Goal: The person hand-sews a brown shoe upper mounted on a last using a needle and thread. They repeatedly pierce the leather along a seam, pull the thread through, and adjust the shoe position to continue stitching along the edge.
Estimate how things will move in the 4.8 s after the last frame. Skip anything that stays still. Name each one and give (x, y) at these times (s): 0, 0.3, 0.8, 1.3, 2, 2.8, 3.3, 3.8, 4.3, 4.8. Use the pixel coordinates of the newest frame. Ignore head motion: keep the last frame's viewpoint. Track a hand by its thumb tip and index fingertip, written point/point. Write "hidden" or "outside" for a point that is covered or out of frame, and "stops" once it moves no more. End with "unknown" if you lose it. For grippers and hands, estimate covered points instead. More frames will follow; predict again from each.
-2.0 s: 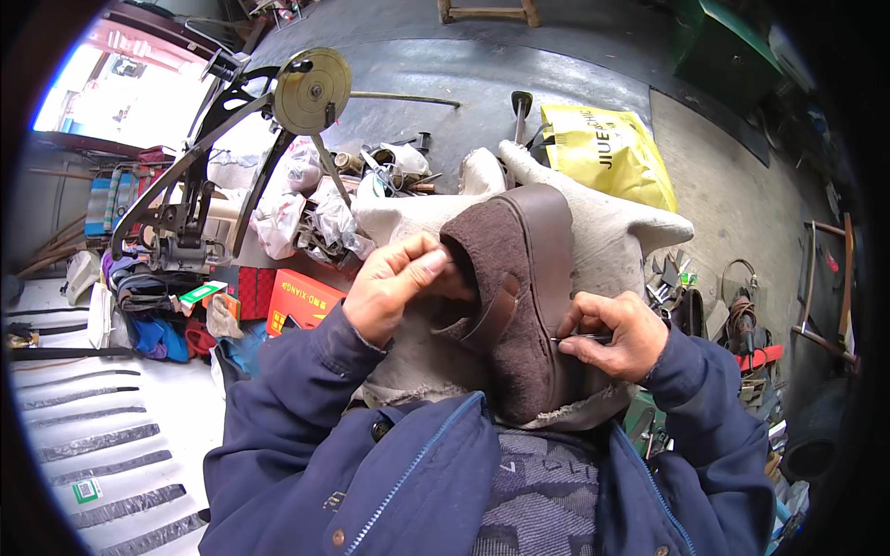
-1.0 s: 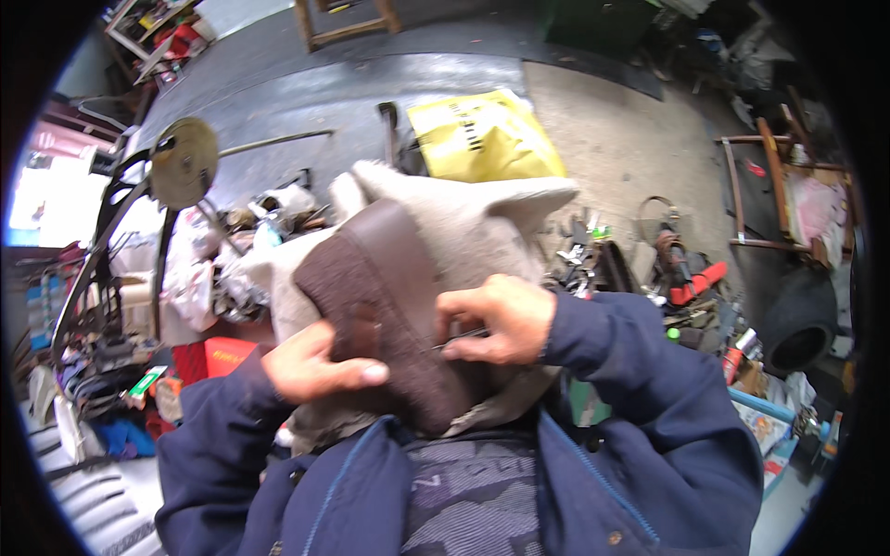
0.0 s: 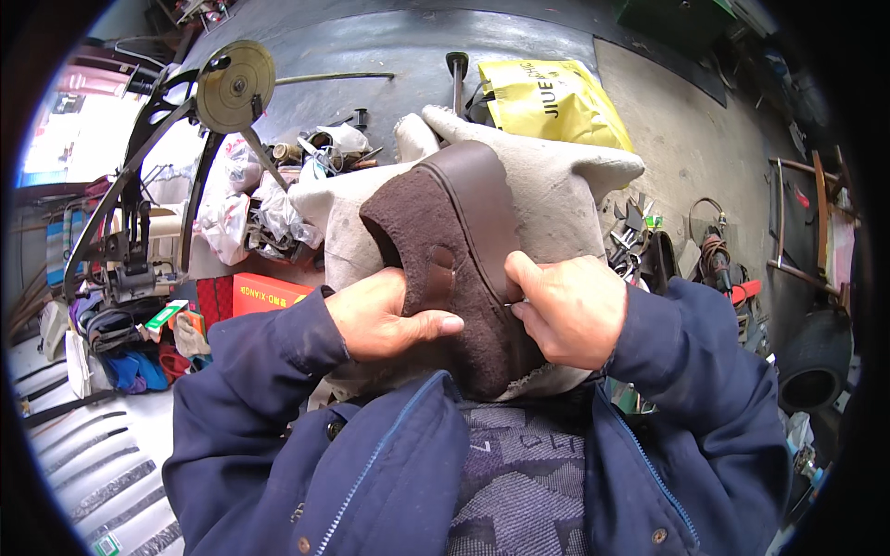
brown fuzzy shoe: (452, 261) (453, 260) (457, 260) (459, 263) (465, 261) (458, 262) (462, 251) (468, 248) (464, 253) (457, 261)
metal stitching awl: (517, 302) (531, 300) (569, 290) (597, 293) (574, 291) (553, 288) (551, 311) (541, 320) (571, 293) (556, 319)
thin dark thread: hidden hidden (519, 295) (536, 299) (559, 280) (583, 259) (512, 310) (495, 313) (402, 270) (503, 295)
left hand: (461, 330)/(469, 306) (463, 325)/(470, 311) (460, 316)/(469, 289) (468, 327)/(469, 293) (485, 307)/(482, 276) (288, 224)/(308, 278) (486, 328)/(491, 314) (484, 300)/(482, 292) (475, 288)/(471, 283) (195, 186)/(227, 171)
right hand: (526, 316)/(528, 289) (523, 335)/(529, 286) (552, 322)/(592, 288) (568, 318)/(544, 315) (624, 319)/(593, 352) (507, 325)/(545, 303) (531, 330)/(539, 315) (552, 322)/(552, 313) (553, 299)/(565, 298) (514, 335)/(541, 329)

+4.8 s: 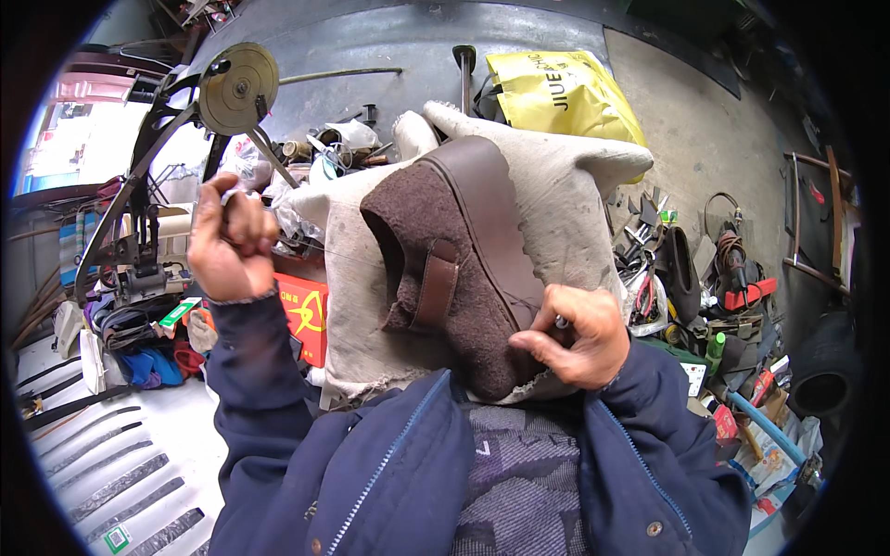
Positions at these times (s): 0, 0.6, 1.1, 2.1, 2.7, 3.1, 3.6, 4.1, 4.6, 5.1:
metal stitching awl: (560, 321) (553, 316) (565, 322) (526, 336) (509, 341) (511, 344) (505, 334) (536, 330) stops
left hand: (197, 192)/(228, 175) (196, 214)/(214, 209) (263, 248)/(270, 217) (479, 336)/(489, 287) (482, 335)/(490, 278) (483, 330)/(491, 284) (487, 326)/(494, 277) (484, 329)/(490, 272) (483, 331)/(485, 271) (487, 331)/(489, 262)
right hand: (517, 337)/(545, 331) (516, 332)/(546, 345) (523, 326)/(551, 334) (555, 381)/(535, 333) (534, 393)/(514, 342) (532, 400)/(515, 346) (525, 392)/(509, 335) (573, 373)/(550, 330) (566, 371)/(542, 335) (571, 372)/(543, 335)

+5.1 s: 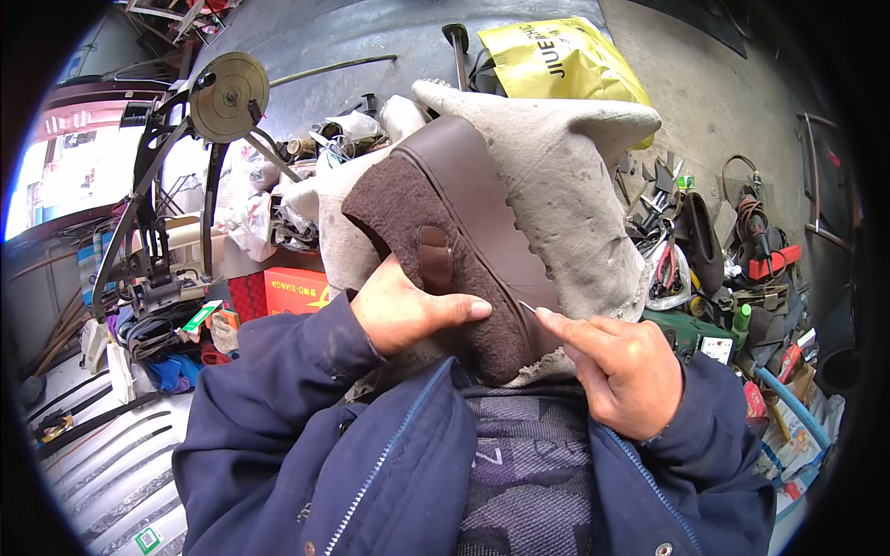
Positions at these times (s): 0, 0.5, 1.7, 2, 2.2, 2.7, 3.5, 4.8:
brown fuzzy shoe: (451, 245) (452, 244) (454, 244) (454, 240) (454, 243) (456, 244) (448, 190) (447, 202)
metal stitching awl: (535, 311) (536, 305) (532, 299) (525, 299) (528, 302) (535, 298) (526, 244) (540, 252)
left hand: (486, 313)/(487, 240) (486, 311)/(487, 242) (490, 310)/(494, 244) (486, 305)/(492, 249) (490, 317)/(496, 246) (498, 312)/(489, 232) (472, 253)/(461, 198) (489, 279)/(477, 227)
right hand: (581, 353)/(547, 314) (581, 345)/(550, 308) (582, 305)/(547, 297) (571, 303)/(539, 297) (571, 304)/(538, 297) (565, 303)/(541, 293) (547, 250)/(546, 242) (559, 262)/(563, 236)

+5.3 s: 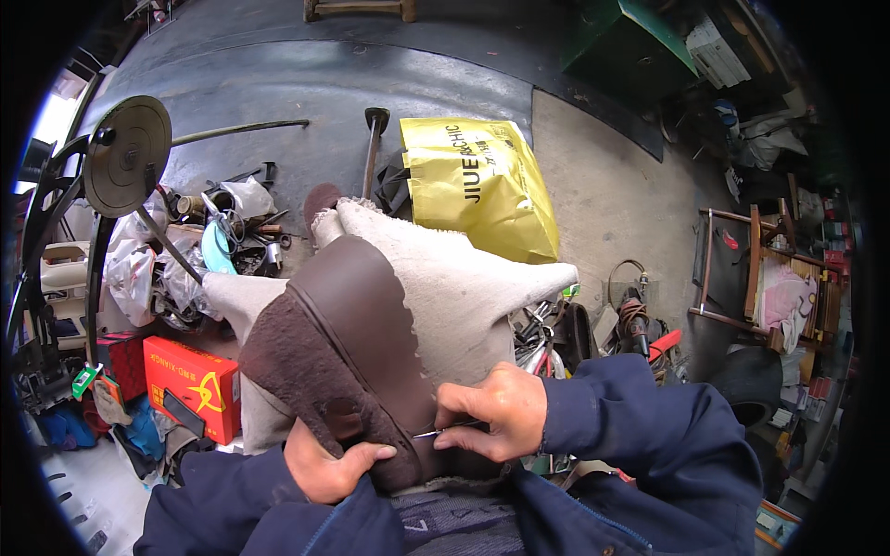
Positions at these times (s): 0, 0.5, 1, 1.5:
brown fuzzy shoe: (350, 361) (350, 361) (350, 358) (342, 379)
left hand: (388, 451)/(362, 393) (384, 447)/(355, 391) (389, 444)/(367, 389) (361, 471)/(364, 399)

